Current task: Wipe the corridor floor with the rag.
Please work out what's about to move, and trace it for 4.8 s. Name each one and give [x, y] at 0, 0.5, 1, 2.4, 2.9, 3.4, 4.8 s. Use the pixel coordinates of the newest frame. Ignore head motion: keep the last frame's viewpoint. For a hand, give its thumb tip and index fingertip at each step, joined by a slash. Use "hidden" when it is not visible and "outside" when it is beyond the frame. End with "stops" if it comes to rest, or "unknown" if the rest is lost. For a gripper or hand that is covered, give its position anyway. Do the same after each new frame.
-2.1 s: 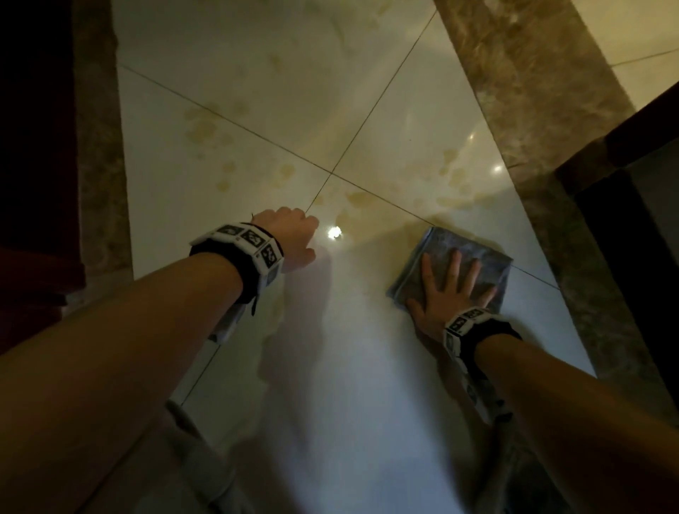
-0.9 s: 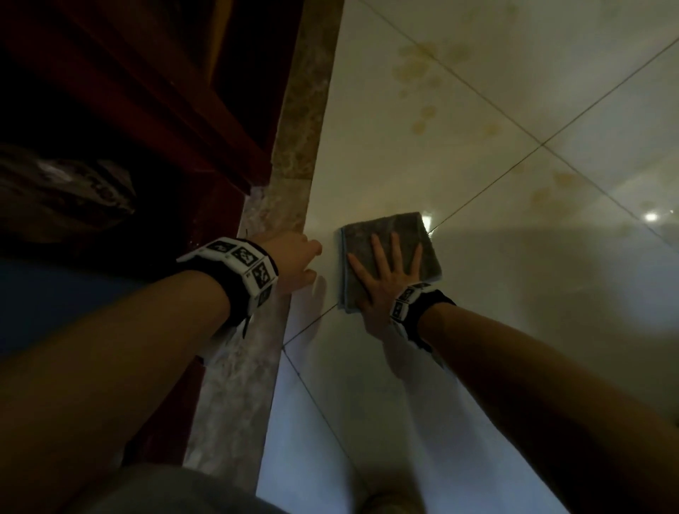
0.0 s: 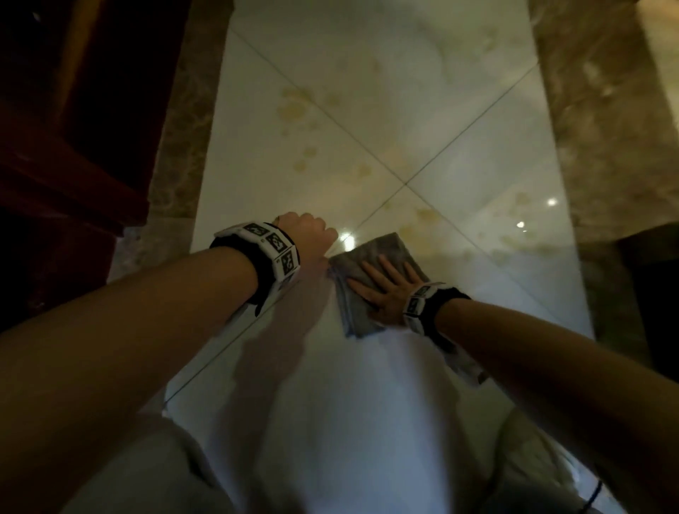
folded gray rag: [379, 283] [442, 297] [496, 296] [522, 260] [435, 291] [496, 255] [403, 262]
left hand: [329, 260]/[327, 239] [384, 260]/[383, 238] [429, 265]/[431, 243] [429, 253]/[428, 228] [415, 243]/[416, 219] [461, 232]/[458, 208] [350, 237]/[348, 213]
right hand: [359, 319]/[350, 281] [422, 324]/[412, 286] [475, 316]/[474, 280] [490, 265]/[499, 233] [411, 344]/[398, 285] [471, 275]/[468, 239] [389, 292]/[371, 254]

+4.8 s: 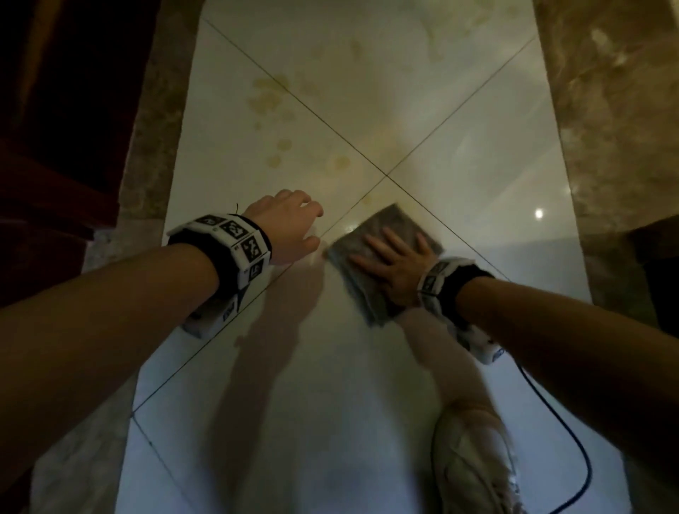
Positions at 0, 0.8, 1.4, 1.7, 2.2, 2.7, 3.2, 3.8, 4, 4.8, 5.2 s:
folded gray rag: [385, 261] [352, 219] [356, 155] [313, 193] [288, 190] [275, 201] [265, 184] [229, 161] [267, 169] [253, 140] [314, 153]
left hand: [320, 236]/[321, 209] [243, 171]/[239, 145] [246, 138]/[242, 122] [235, 146]/[230, 134] [222, 183]/[218, 171] [220, 170]/[218, 156] [214, 166]/[210, 157] [186, 200]/[179, 184] [223, 217]/[205, 181] [224, 212]/[208, 174] [233, 199]/[207, 154]
right hand: [370, 293]/[350, 253] [358, 261]/[318, 225] [344, 185]/[322, 155] [321, 237]/[292, 208] [292, 217]/[266, 199] [278, 236]/[242, 211] [239, 218]/[244, 183] [218, 199]/[216, 175] [265, 204]/[260, 185] [245, 168]/[230, 143] [312, 181]/[291, 148]

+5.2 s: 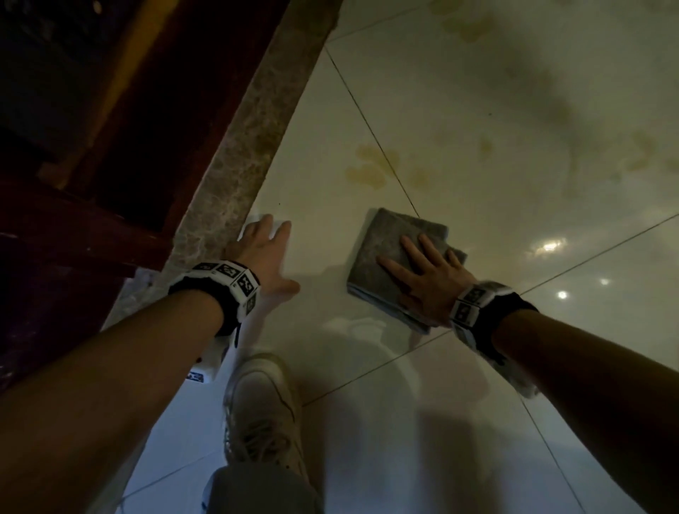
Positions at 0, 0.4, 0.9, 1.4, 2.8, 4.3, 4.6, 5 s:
folded gray rag: [405, 267] [393, 236] [399, 230] [402, 214] [414, 119] [325, 206] [342, 163] [338, 175]
left hand: [299, 287]/[285, 221] [301, 278]/[289, 214] [303, 243]/[297, 171] [322, 189]/[336, 118] [280, 176]/[298, 102] [282, 177]/[297, 102] [271, 170]/[297, 103] [268, 148]/[301, 103]
right hand: [392, 296]/[381, 251] [360, 261]/[359, 222] [369, 258]/[370, 213] [360, 236]/[372, 195] [390, 157]/[380, 113] [323, 238]/[303, 221] [345, 189]/[326, 177] [330, 217]/[312, 186]

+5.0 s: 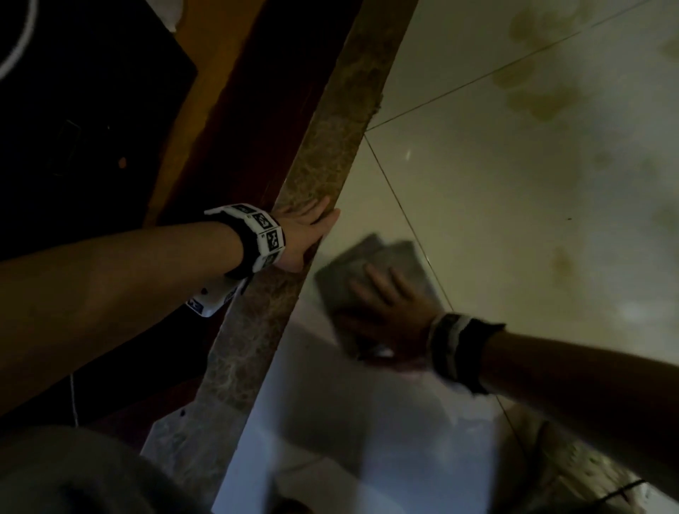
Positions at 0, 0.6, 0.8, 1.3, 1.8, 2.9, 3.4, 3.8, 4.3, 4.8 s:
folded gray rag: [378, 297] [496, 287] [610, 286] [540, 303] outside outside outside outside outside outside
left hand: [301, 264]/[336, 209] [400, 284]/[432, 203] [421, 301]/[439, 205] [420, 299]/[438, 204] [468, 301]/[474, 207] [549, 304]/[539, 217] stops
right hand: [368, 354]/[349, 307] [473, 329]/[462, 295] [570, 308]/[558, 262] [489, 353]/[486, 293] [635, 339]/[634, 296] outside outside/[678, 273] [643, 298]/[678, 264] outside [654, 285]/[676, 243]

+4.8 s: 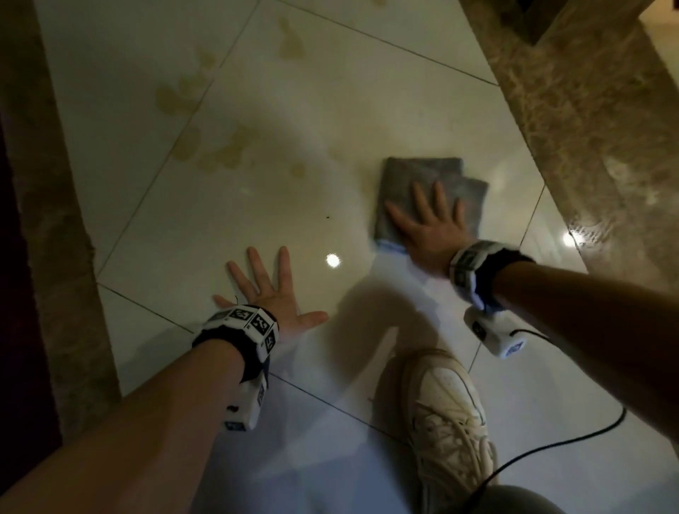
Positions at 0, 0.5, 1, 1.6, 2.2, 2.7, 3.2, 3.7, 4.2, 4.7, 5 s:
folded gray rag: [429, 206] [421, 192] [369, 184] [323, 144] [308, 131] [335, 129] [403, 97] [446, 84] [332, 93] [314, 72] [274, 108]
left hand: [333, 317]/[282, 251] [332, 317]/[281, 249] [331, 314]/[282, 249] [232, 281]/[200, 262] [197, 228]/[131, 182] [206, 237]/[133, 189] [213, 242]/[132, 190] [211, 238]/[132, 189] [210, 239]/[133, 186] [209, 240]/[133, 189] [212, 238]/[136, 191]
right hand: [397, 240]/[387, 200] [396, 228]/[385, 195] [350, 221]/[330, 186] [324, 202]/[291, 164] [300, 182]/[281, 156] [338, 171]/[321, 153] [396, 150]/[371, 121] [419, 97]/[420, 67] [305, 134]/[302, 104] [288, 110]/[288, 80] [250, 150]/[250, 124]

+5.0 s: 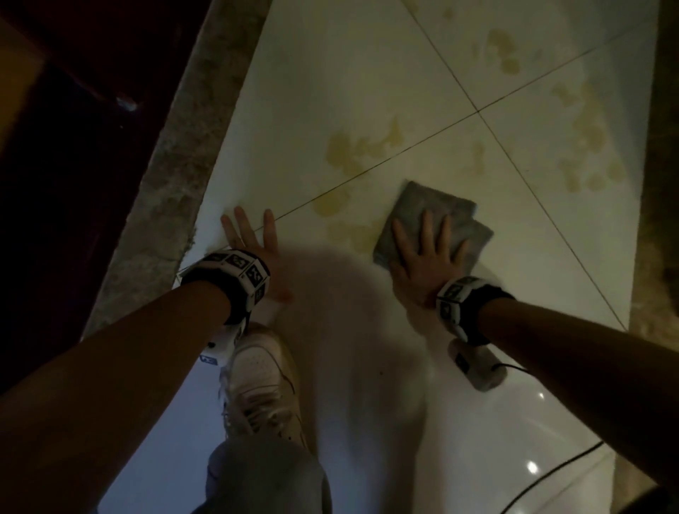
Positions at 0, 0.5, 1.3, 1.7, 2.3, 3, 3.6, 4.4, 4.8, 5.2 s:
folded gray rag: [432, 233] [403, 253] [374, 239] [353, 255] [341, 253] [283, 195] [279, 232] [361, 196] [346, 169] [372, 204]
left hand: [298, 297]/[261, 212] [297, 296]/[261, 212] [286, 270]/[270, 194] [283, 268]/[271, 188] [277, 269]/[254, 185] [241, 285]/[192, 196] [250, 270]/[193, 196] [303, 233]/[278, 147] stops
right hand: [388, 257]/[397, 222] [373, 263]/[369, 227] [329, 269]/[338, 219] [320, 290]/[320, 251] [322, 295]/[307, 255] [254, 232]/[242, 187] [266, 278]/[248, 242] [326, 222]/[325, 174] [308, 200]/[311, 152] [344, 218]/[341, 189]

